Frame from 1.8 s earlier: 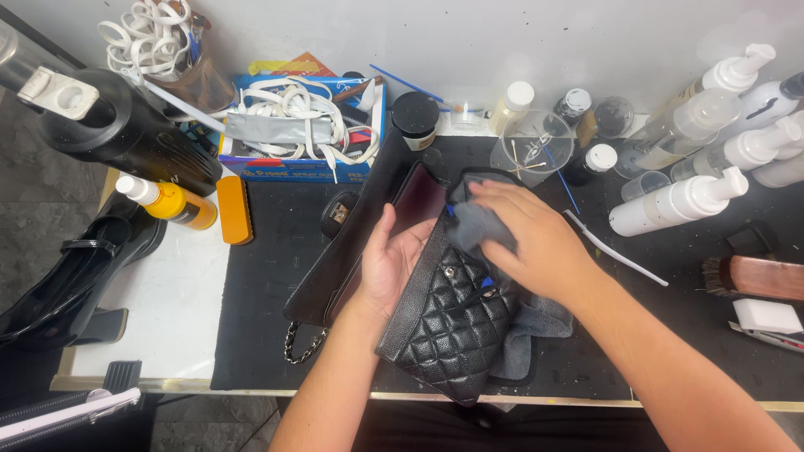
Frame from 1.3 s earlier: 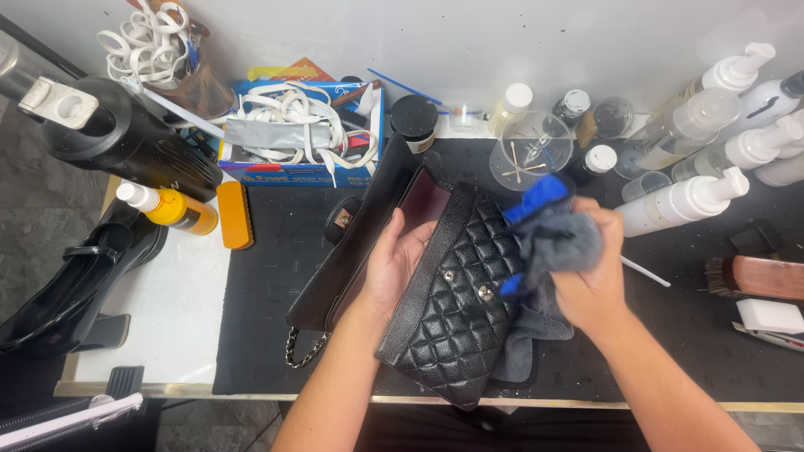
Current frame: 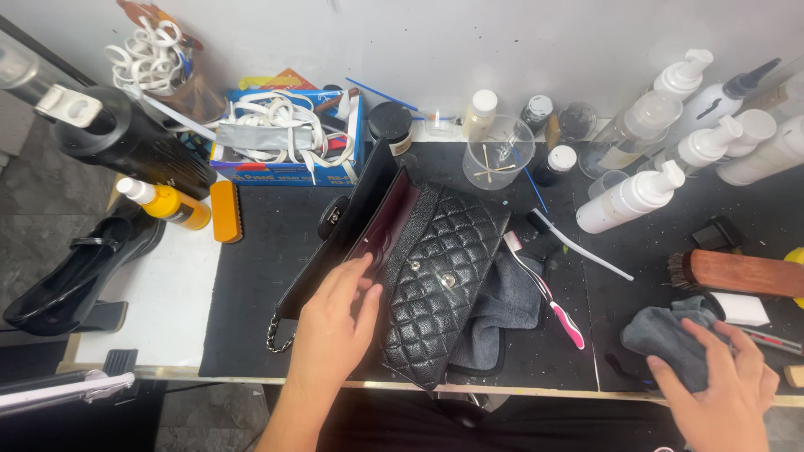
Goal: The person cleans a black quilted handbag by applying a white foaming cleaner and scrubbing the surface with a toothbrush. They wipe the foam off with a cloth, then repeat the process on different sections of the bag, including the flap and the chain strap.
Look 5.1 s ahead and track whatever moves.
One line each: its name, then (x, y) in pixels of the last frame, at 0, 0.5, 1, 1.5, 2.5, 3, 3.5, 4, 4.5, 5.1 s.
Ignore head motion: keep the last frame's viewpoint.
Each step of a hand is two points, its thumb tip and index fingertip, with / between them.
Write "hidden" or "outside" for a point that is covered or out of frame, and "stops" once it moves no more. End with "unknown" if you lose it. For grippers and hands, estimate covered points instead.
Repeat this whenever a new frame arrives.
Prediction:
black quilted handbag: (412, 264) (398, 264) (398, 266) (406, 268) (419, 277) (416, 271) (418, 272) (403, 266) (399, 264) (398, 272)
left hand: (380, 291)/(368, 256) (364, 284)/(358, 254) (393, 290)/(393, 269) (411, 291)/(403, 263) (411, 287)/(415, 268) (411, 287)/(420, 275) (409, 288)/(420, 261) (386, 276)/(384, 258) (377, 267)/(383, 253) (405, 310)/(399, 273)
right hand: (659, 365)/(696, 334) (581, 351)/(606, 331) (456, 359)/(470, 304) (450, 357)/(465, 301) (445, 359)/(461, 303) (443, 358)/(458, 301) (445, 356)/(461, 300) (444, 358)/(460, 301) (454, 272)/(439, 245) (392, 241)/(377, 235)

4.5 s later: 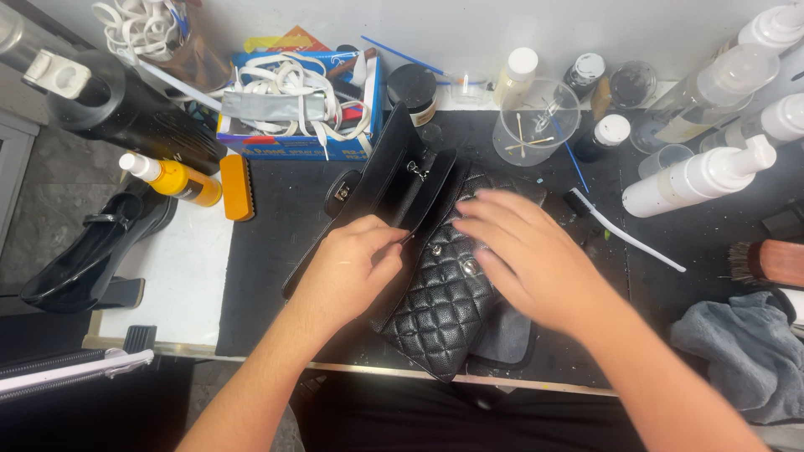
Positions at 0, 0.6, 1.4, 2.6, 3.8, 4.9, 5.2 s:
left hand: (396, 252)/(403, 235) (427, 300)/(420, 258) (487, 320)/(423, 244) (424, 266)/(403, 240) (362, 253)/(418, 287) (416, 282)/(436, 267) (418, 284)/(441, 262)
right hand: (483, 259)/(466, 227) (413, 222)/(396, 215) (428, 227)/(419, 222) (437, 227)/(426, 208) (474, 290)/(483, 261) (471, 286)/(478, 255) (471, 286)/(478, 255)

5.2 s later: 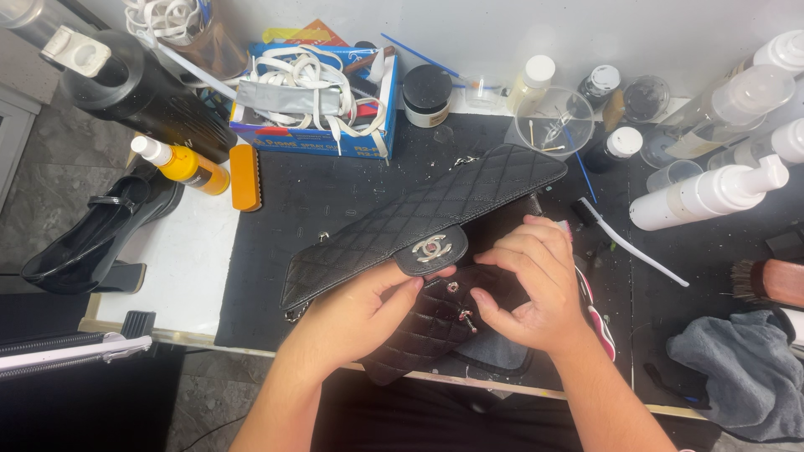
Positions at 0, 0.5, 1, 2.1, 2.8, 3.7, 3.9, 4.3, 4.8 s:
black quilted handbag: (435, 261) (431, 261) (423, 258) (414, 257) (401, 257) (419, 265) (418, 270) (412, 271) (419, 263)
left hand: (423, 285)/(446, 265) (354, 270)/(338, 228) (355, 251)/(332, 224) (436, 301)/(403, 230) (395, 254)/(399, 234) (397, 263)/(400, 245) (396, 270)/(396, 254) (421, 302)/(394, 277) (403, 259)/(404, 255)
right hand: (474, 291)/(485, 260) (477, 290)/(487, 261) (476, 290)/(489, 262) (518, 248)/(533, 224) (444, 284)/(440, 239) (462, 234)/(489, 214) (431, 249)/(413, 229) (430, 240)/(415, 233) (451, 249)/(430, 242)

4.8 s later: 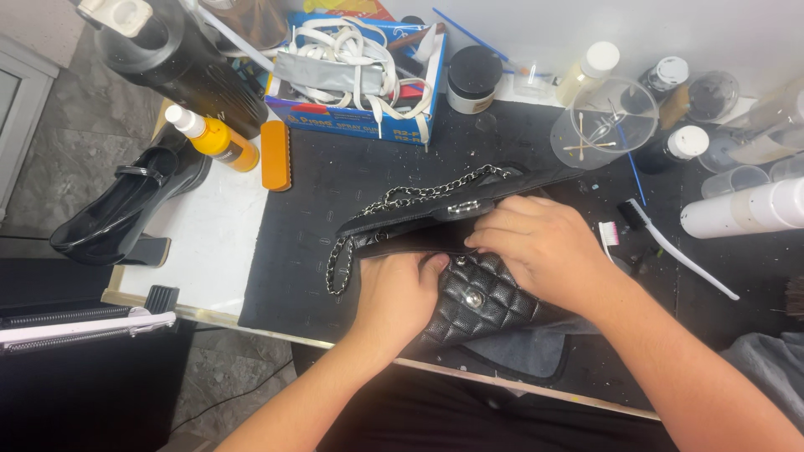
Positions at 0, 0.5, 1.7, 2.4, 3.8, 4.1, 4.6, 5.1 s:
left hand: (440, 258)/(441, 253) (455, 274)/(445, 260) (479, 348)/(437, 271) (483, 347)/(455, 291) (450, 272)/(451, 261) (452, 273)/(461, 260) (457, 275)/(445, 274) (465, 270)/(462, 243)
right hand: (496, 253)/(474, 243) (503, 262)/(468, 248) (504, 273)/(466, 265) (496, 291)/(494, 283) (510, 328)/(513, 310) stops

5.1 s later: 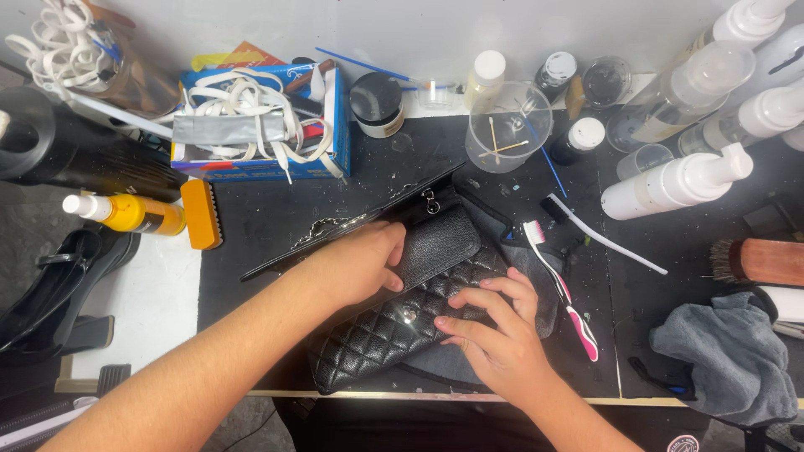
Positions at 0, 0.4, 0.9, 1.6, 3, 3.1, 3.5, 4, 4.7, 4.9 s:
black quilted handbag: (396, 282) (400, 283) (374, 262) (380, 283) (371, 272) (372, 268) (368, 269) (355, 270) (360, 287) (364, 284)
white foam pump bottle: (673, 185) (673, 185) (673, 185) (673, 185) (502, 257) (497, 255) (477, 266) (486, 259) (510, 324) (494, 376)
left hand: (397, 290)/(388, 264) (400, 286)/(394, 258) (403, 288)/(384, 233) (398, 303)/(384, 250) (342, 216)/(378, 215) (346, 219)/(379, 218) (343, 219)/(378, 217) (286, 290)/(225, 283) (238, 326)/(270, 293) (233, 323)/(267, 289)
right hand: (446, 341)/(440, 325) (453, 342)/(444, 326) (452, 336)/(504, 278) (514, 304)/(525, 264) (462, 279)/(445, 199) (458, 278)/(432, 195) (446, 291)/(408, 211) (447, 284)/(435, 200) (478, 349)/(450, 260) (463, 394)/(429, 312)

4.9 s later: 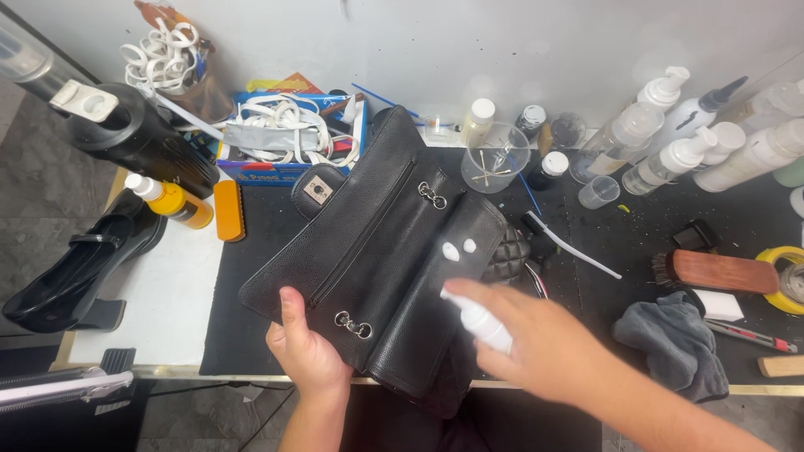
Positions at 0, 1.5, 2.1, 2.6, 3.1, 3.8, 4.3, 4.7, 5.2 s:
white foam pump bottle: (500, 336) (505, 251) (623, 205) (631, 208) stops
pink and white toothbrush: (538, 284) (538, 284) (538, 284) (538, 284) (507, 265) (502, 257) (510, 238) (470, 254) (476, 239)
left hand: (282, 291)/(306, 269) (277, 287)/(311, 258) (253, 291)/(305, 246) (252, 290)/(301, 243) (264, 294)/(306, 250) stops
right hand: (477, 350)/(452, 282) (484, 264)/(467, 202) (599, 209)/(673, 163) (550, 308)/(573, 295) (528, 279)/(524, 257) (512, 276)/(513, 269) (512, 259)/(512, 248) (489, 257)/(487, 244) (486, 254)/(484, 240)

